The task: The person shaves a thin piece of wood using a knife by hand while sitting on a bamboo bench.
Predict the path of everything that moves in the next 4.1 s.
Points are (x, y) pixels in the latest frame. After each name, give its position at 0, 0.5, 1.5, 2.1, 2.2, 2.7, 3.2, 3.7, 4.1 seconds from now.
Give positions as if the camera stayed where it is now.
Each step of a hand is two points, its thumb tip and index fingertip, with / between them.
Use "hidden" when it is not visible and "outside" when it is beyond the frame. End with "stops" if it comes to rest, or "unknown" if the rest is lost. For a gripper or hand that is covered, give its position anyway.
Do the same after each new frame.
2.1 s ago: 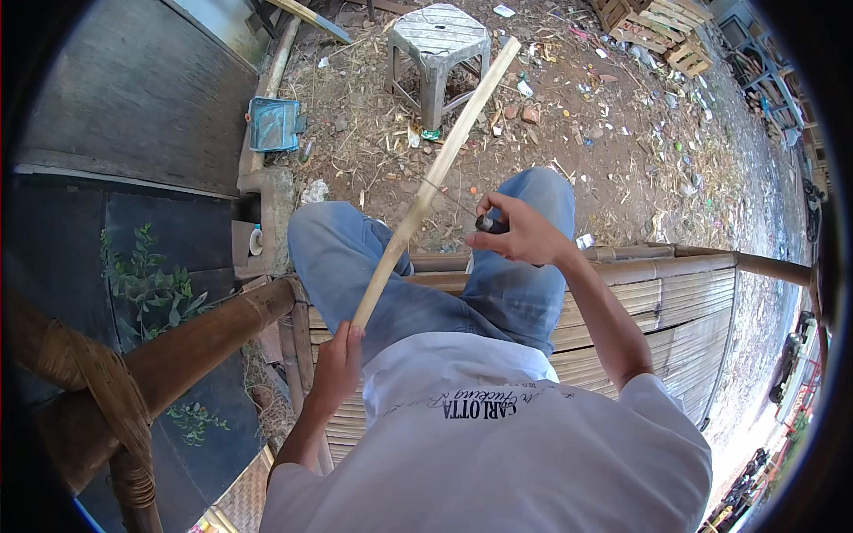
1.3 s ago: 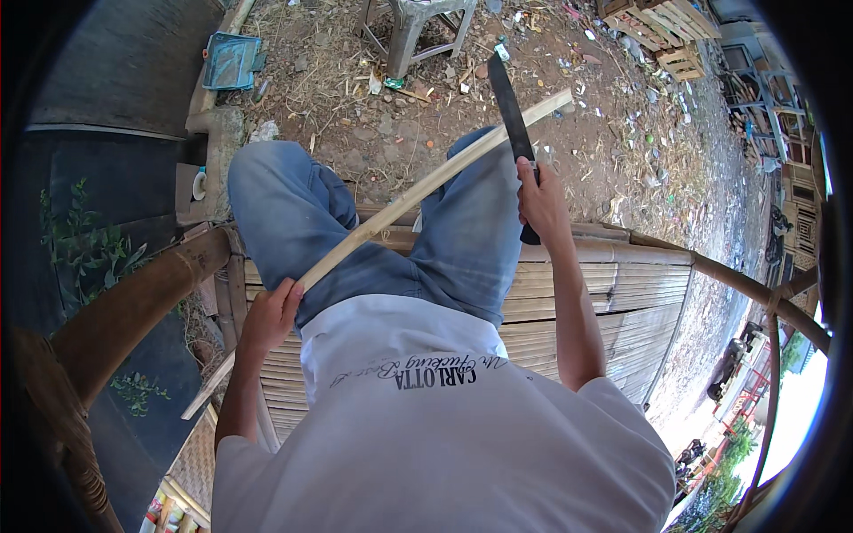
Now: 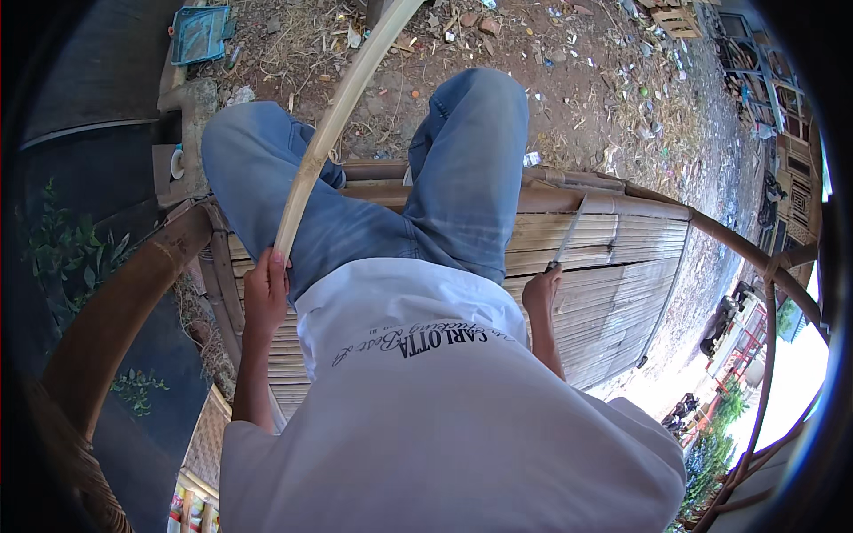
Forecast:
long pale bamboo strip: (309, 167) (339, 174) (350, 174) (371, 122) (378, 128) (370, 148) (359, 195) (352, 172) (348, 177)
long knife with black handle: (565, 240) (559, 282) (559, 282) (564, 254) (565, 257) (677, 186) (749, 85) (692, 42) (675, 13)
left hand: (273, 251)/(286, 266) (291, 250)/(294, 266) (292, 249)/(292, 268) (326, 191)/(322, 193) (334, 182)/(326, 189) (355, 182)/(339, 200) (339, 215)/(338, 232) (332, 198)/(329, 211) (334, 199)/(328, 206)
right hand: (537, 275)/(558, 262) (466, 280)/(461, 270) (551, 198)/(559, 190) (514, 282)/(529, 281) (517, 286)/(529, 285) (598, 194)/(593, 187) (582, 69)/(553, 88) (576, 64)/(551, 95) (577, 43)/(563, 68)

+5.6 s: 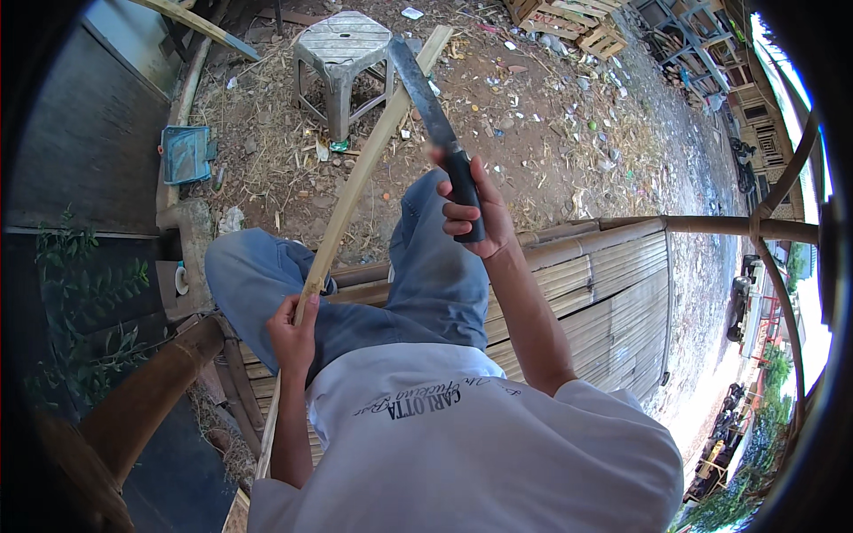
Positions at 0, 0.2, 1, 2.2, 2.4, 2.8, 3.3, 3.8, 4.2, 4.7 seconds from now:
long pale bamboo strip: (320, 270) (317, 275) (321, 278) (325, 281) (325, 282) (324, 275) (340, 284) (327, 293) (329, 281) (352, 288)
long knife with black handle: (441, 133) (392, 147) (351, 209) (347, 253) (348, 257) (351, 238) (469, 107) (337, 275) (347, 252) (486, 121)
left hand: (312, 295)/(311, 303) (311, 297)/(312, 304) (317, 292)/(315, 300) (326, 292)/(318, 299) (325, 294)/(318, 299) (325, 288)/(318, 293) (332, 303)/(321, 303) (329, 298)/(319, 299) (331, 290)/(323, 293) (342, 301)/(332, 304)
right hand: (479, 161)/(434, 155) (422, 206)/(422, 193) (398, 250)/(415, 240) (411, 272)/(415, 264) (413, 265)/(419, 258) (418, 244)/(426, 237) (484, 154)/(497, 164) (395, 290)/(400, 278) (410, 266)/(415, 255) (500, 168)/(511, 176)

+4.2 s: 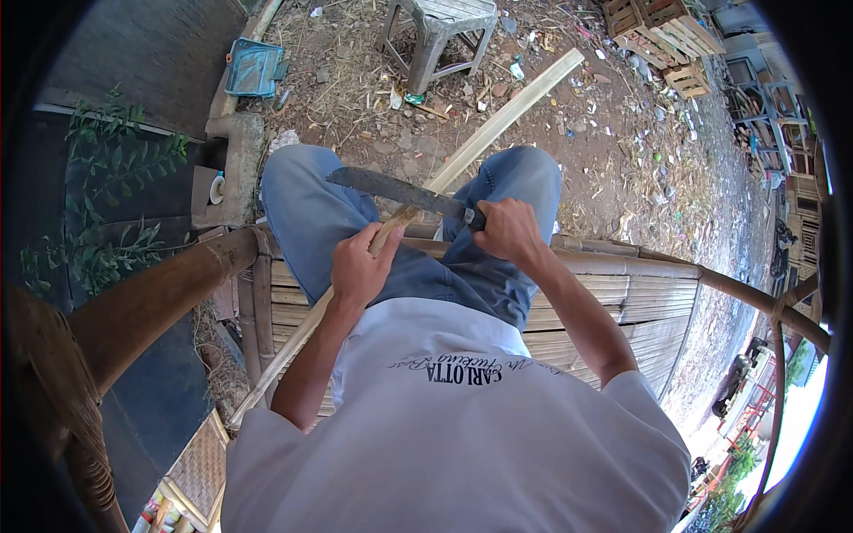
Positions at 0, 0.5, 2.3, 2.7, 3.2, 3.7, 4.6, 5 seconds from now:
long pale bamboo strip: (399, 220) (420, 233) (396, 222) (398, 219) (395, 222) (400, 227) stops
long knife with black handle: (420, 197) (584, 118) (412, 207) (415, 203) (409, 200) (408, 201) (406, 214) (410, 211)
right hand: (480, 230)/(486, 221) (585, 165)/(591, 176) (466, 243)/(477, 243) (477, 239)/(485, 235) (465, 245)/(470, 241) (462, 243)/(469, 239) (471, 238)/(479, 235) (467, 245)/(472, 242)

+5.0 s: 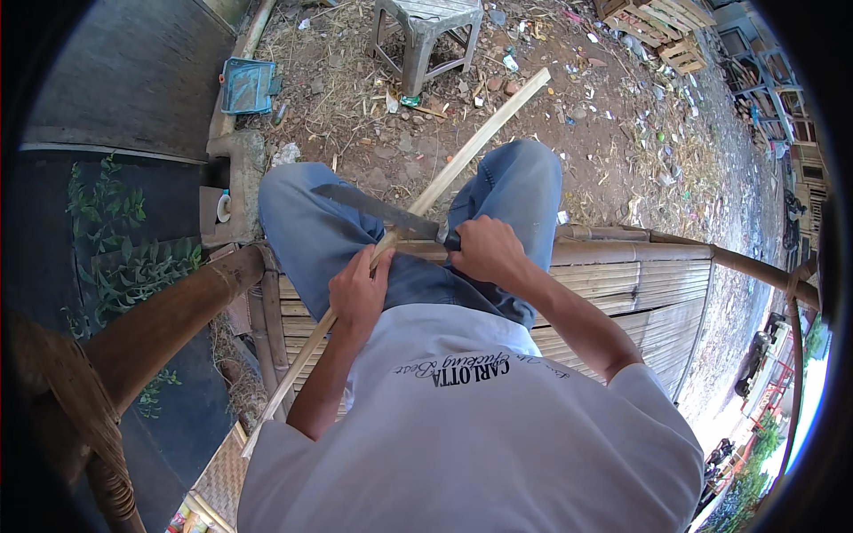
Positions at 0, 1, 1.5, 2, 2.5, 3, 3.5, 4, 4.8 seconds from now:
long pale bamboo strip: (392, 239) (392, 228) (420, 200) (428, 177) (421, 178) (413, 214) (400, 224) (400, 223) (396, 217)
long knife with black handle: (403, 219) (435, 185) (505, 130) (588, 131) (601, 95) (539, 111) (511, 135) (424, 194) (451, 181)
left hand: (391, 251)/(375, 246) (384, 251)/(369, 247) (387, 243)/(371, 238) (393, 238)/(373, 232) (385, 232)/(374, 231) (397, 242)/(389, 242) (396, 239)/(388, 240) (394, 237)/(384, 238) (389, 238)/(388, 240)
right hand: (461, 248)/(467, 244) (462, 233)/(478, 229) (510, 176)/(520, 181) (575, 163)/(563, 167) (598, 131)/(583, 131) (551, 153)/(557, 173) (519, 171)/(521, 191) (454, 230)/(468, 240) (472, 212)/(474, 237)

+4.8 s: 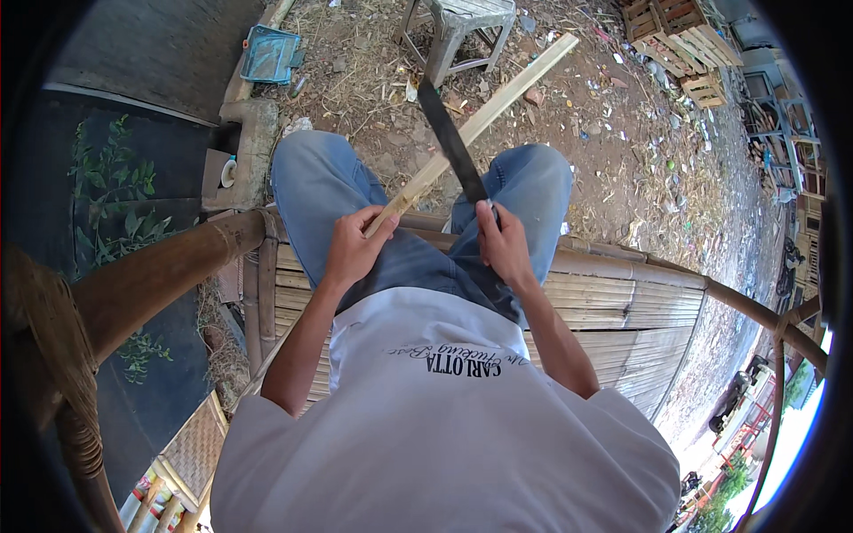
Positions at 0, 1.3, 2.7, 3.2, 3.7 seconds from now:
long pale bamboo strip: (404, 199) (386, 194) (385, 187) stops
long knife with black handle: (464, 169) (605, 271) (585, 281) stops
left hand: (394, 218)/(393, 221) (374, 213)/(375, 215) (372, 206)/(371, 207) stops
right hand: (480, 203)/(479, 229) (578, 299)/(594, 295) (522, 280)/(520, 276) (496, 308)/(495, 301) (547, 269)/(546, 264)

